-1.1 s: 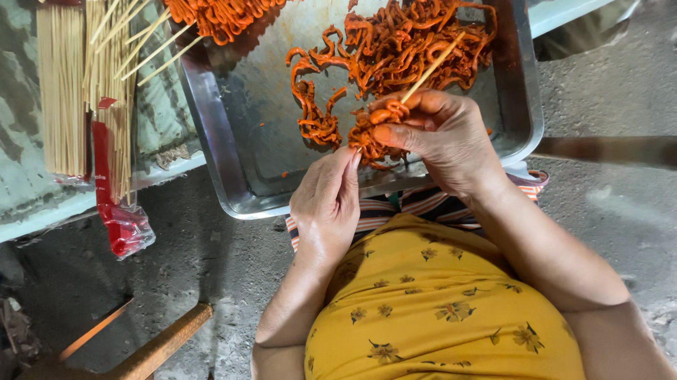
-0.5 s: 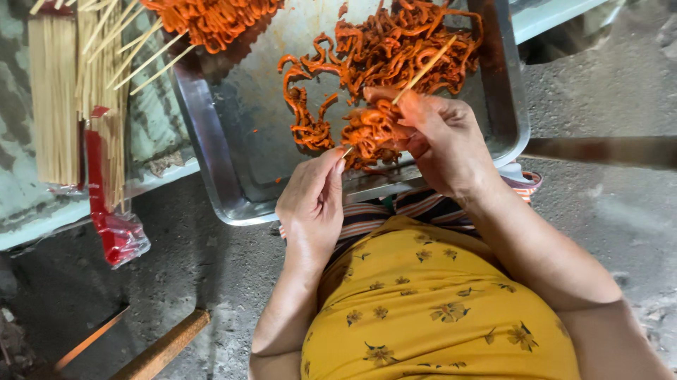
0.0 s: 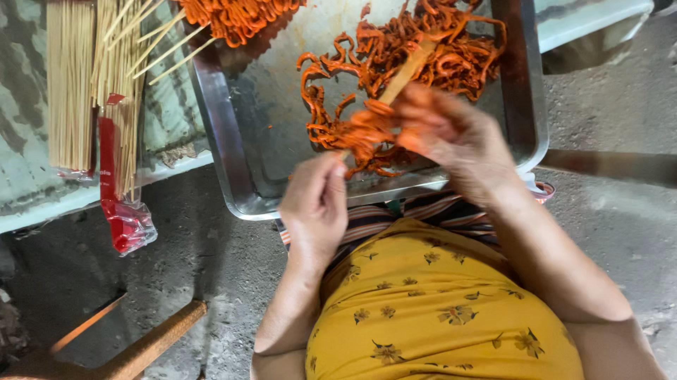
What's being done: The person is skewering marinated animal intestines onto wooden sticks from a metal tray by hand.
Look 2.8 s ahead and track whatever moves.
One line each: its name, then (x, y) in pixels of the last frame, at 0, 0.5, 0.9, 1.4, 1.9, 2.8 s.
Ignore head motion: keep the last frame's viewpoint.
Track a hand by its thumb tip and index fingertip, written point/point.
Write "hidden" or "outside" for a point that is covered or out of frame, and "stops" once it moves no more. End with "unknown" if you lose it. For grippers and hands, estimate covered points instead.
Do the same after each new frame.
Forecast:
wooden skewer threaded with orange intestines: (371, 120) (312, 113) (320, 120) (321, 118) (329, 119) (373, 143)
strand of orange marinated intestine: hidden hidden hidden (400, 125) (397, 120) (449, 78)
left hand: (335, 162)/(334, 155) (302, 164)/(295, 149) (308, 168)/(301, 152) (307, 163)/(300, 150) (311, 165)/(306, 153) (343, 171)/(339, 162)
right hand: (414, 131)/(407, 97) (386, 89)/(373, 71) (377, 97)/(375, 77) (400, 132)/(393, 110) (383, 113)/(390, 109) (458, 55)/(425, 58)

